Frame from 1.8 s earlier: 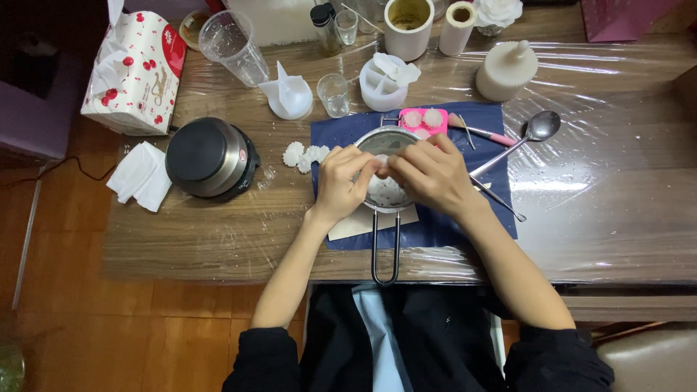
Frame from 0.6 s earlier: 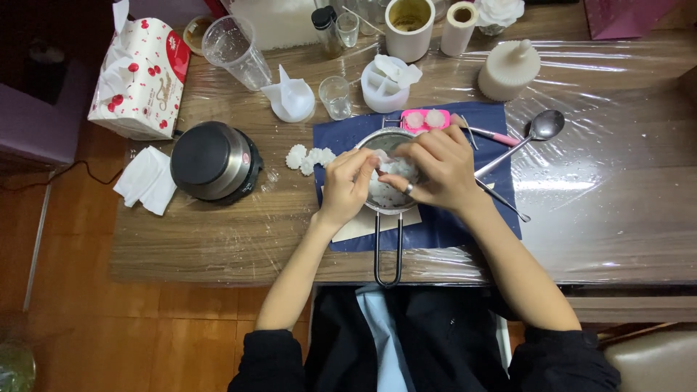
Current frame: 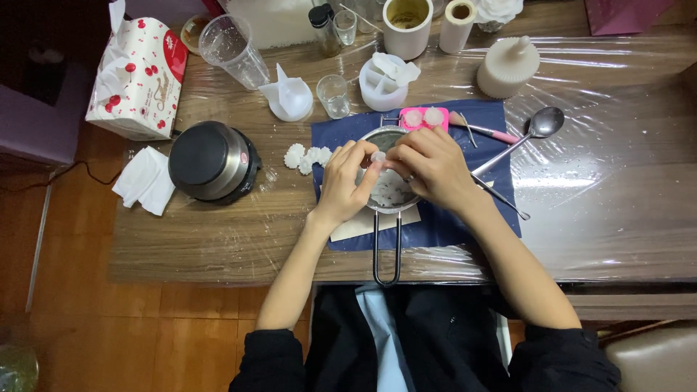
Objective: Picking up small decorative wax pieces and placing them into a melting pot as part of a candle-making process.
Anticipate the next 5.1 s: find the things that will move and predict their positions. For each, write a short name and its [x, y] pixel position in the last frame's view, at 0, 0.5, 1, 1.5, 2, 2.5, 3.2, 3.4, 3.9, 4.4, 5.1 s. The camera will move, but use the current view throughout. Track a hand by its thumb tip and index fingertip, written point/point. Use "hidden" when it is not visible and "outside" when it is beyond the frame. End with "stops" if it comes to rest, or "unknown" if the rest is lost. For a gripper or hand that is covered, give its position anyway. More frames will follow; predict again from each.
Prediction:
handful of white wax pieces: [379, 158] [384, 162] [388, 172] [380, 163] [386, 160] [384, 170] [379, 166] [383, 161] stops
left hand: [381, 160]/[377, 161] [382, 168]/[381, 176] [379, 175]/[387, 183] [384, 168]/[387, 159] [387, 160]/[387, 164] [379, 170]/[381, 183] [372, 151]/[373, 162] [384, 157]/[381, 165] [383, 164]/[381, 162] [386, 166]/[380, 168] [381, 160]/[373, 188]
right hand: [388, 157]/[392, 160] [387, 164]/[398, 169] [390, 162]/[397, 177] [385, 156]/[388, 155] [386, 161]/[392, 158] [386, 170]/[398, 187] [390, 173]/[411, 176] [393, 186]/[401, 173] [402, 193]/[401, 179] [397, 179]/[397, 171] [389, 160]/[394, 169]

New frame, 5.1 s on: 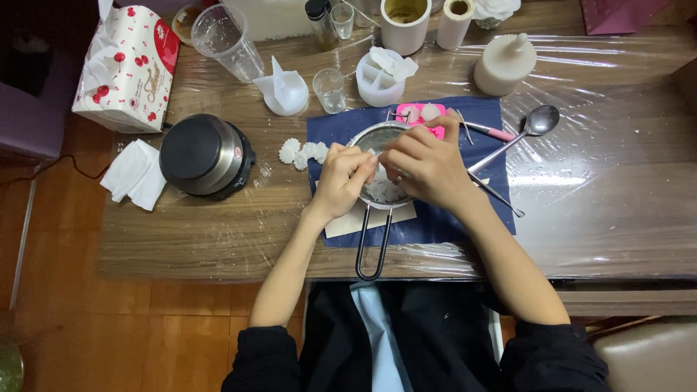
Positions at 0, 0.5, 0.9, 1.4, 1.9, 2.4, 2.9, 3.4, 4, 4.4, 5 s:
handful of white wax pieces: [377, 157] [377, 162] [371, 161] [374, 154] [375, 159] [370, 149] [378, 163] [381, 155] [386, 165] [384, 173] [388, 179]
left hand: [377, 156]/[369, 185] [381, 166]/[366, 182] [378, 162]/[373, 170] [382, 161]/[378, 144] [383, 160]/[368, 162] [373, 155]/[369, 157] [379, 160]/[376, 172] [381, 157]/[379, 159] [389, 167]/[385, 170] [374, 162]/[376, 159] [379, 194]/[376, 169]
right hand: [385, 156]/[391, 165] [389, 165]/[395, 159] [386, 192]/[386, 163] [392, 172]/[392, 168] [389, 165]/[383, 163] [381, 161]/[378, 159] [382, 165]/[385, 167] [382, 152]/[385, 152] [387, 159]/[393, 162] [409, 168]/[411, 165] [401, 184]/[398, 162]

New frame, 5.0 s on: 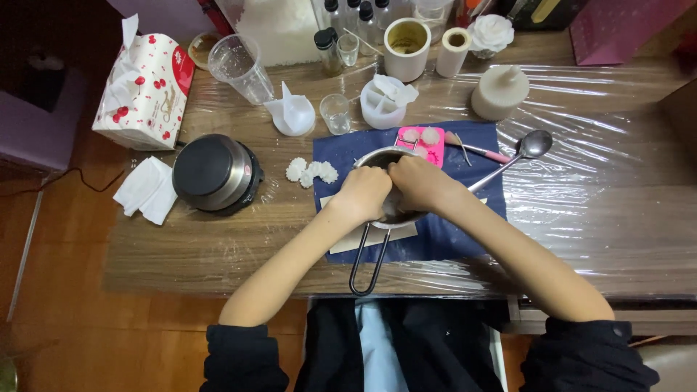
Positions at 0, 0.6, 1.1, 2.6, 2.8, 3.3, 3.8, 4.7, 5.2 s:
handful of white wax pieces: [390, 198] [386, 177] [372, 172] [352, 167] [357, 169] [400, 186] [391, 179] [374, 168] [370, 178]
left hand: [381, 212]/[379, 189] [376, 187]/[384, 165] [368, 147]/[381, 154] [349, 138]/[362, 153] [349, 136]/[364, 150] [392, 154]/[417, 149] [399, 140]/[410, 134] [366, 142]/[374, 148] [358, 153]/[366, 162]
right hand: [402, 203]/[400, 182] [395, 191]/[393, 168] [381, 188]/[378, 168] [388, 173]/[395, 183] [384, 174]/[388, 149] [405, 148]/[398, 155] [404, 154]/[397, 162] [361, 136]/[344, 149] [351, 150]/[361, 169]

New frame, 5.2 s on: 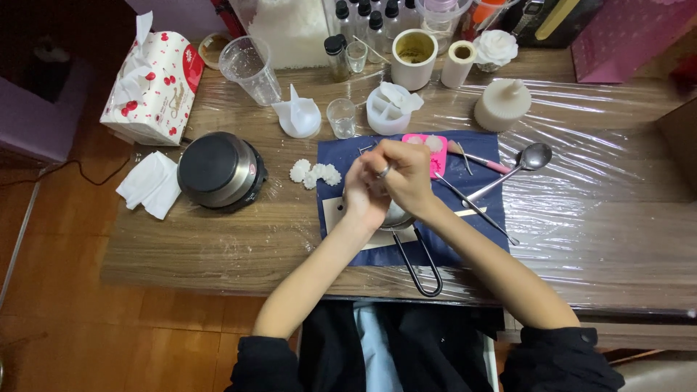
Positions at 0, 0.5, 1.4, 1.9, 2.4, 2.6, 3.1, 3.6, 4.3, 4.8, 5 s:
handful of white wax pieces: [376, 180] [373, 180] [367, 180] [374, 162] [369, 185] [371, 186] [379, 180] [384, 182] [375, 187] [354, 190] [380, 188]
left hand: [364, 155]/[371, 165] [348, 137]/[364, 177] [360, 134]/[373, 178] [376, 157]/[386, 153] [387, 178]/[386, 173] [389, 181]/[386, 166] [383, 175]/[382, 179] [384, 178]/[381, 188] [385, 183]/[384, 189] [370, 181]/[360, 195] [381, 187]/[366, 203]
right hand: [359, 151]/[368, 170] [401, 146]/[384, 136] [389, 198]/[378, 180] [401, 189]/[398, 181] [390, 186]/[388, 177] [381, 187]/[377, 165] [387, 180]/[387, 173] [388, 184]/[392, 182] [388, 184]/[389, 181] [402, 178]/[397, 181] [389, 183]/[396, 189]

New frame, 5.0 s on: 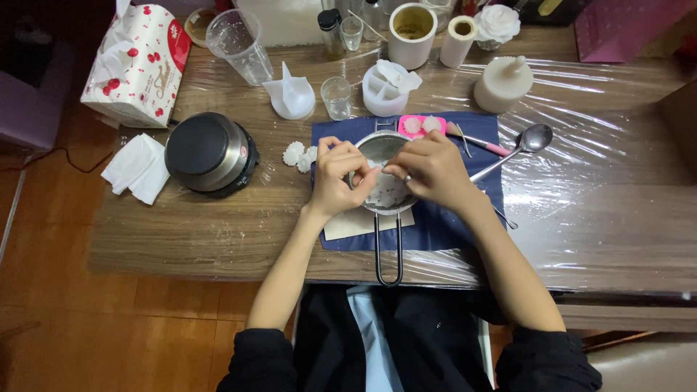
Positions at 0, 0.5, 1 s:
handful of white wax pieces: [378, 169] [358, 168] [373, 161]
left hand: [378, 168]/[363, 185] [370, 157]/[369, 169] [379, 159]/[380, 155]
right hand: [387, 163]/[394, 170] [384, 185]/[382, 175] [385, 160]/[384, 156]

